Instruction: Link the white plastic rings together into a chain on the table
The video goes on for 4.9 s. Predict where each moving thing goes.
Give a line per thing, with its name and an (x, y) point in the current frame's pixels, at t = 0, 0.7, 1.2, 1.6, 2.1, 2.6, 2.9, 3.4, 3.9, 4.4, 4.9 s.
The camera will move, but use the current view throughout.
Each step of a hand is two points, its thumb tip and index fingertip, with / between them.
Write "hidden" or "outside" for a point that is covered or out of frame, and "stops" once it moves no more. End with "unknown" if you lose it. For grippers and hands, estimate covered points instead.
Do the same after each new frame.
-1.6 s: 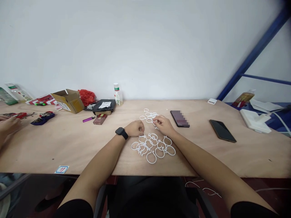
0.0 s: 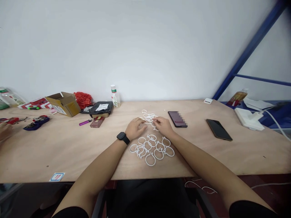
white plastic ring: hidden (149, 127) (149, 129) (149, 126) (156, 126) (157, 128) hidden hidden hidden hidden hidden
white plastic ring: (166, 142) (166, 142) (166, 142) (166, 142) (166, 142) (165, 140) (154, 129) (150, 130) (148, 128) (149, 126) (150, 125)
left hand: (147, 127)/(147, 123) (147, 127)/(148, 126) (149, 124)/(148, 125) (148, 124)/(148, 122) (149, 129)/(149, 128) (152, 137)/(150, 133) (151, 129)/(153, 129) (149, 127)/(150, 127) (149, 125)/(149, 126) (148, 124)/(149, 123) (148, 126)/(149, 124)
right hand: (154, 122)/(151, 119) (149, 128)/(146, 125) (149, 125)/(147, 126) (150, 123)/(148, 123) (158, 127)/(155, 127) (164, 138)/(162, 137) (154, 126)/(152, 124) (151, 126)/(148, 125) (150, 125)/(148, 126) (150, 124)/(148, 124) (154, 135)/(152, 134)

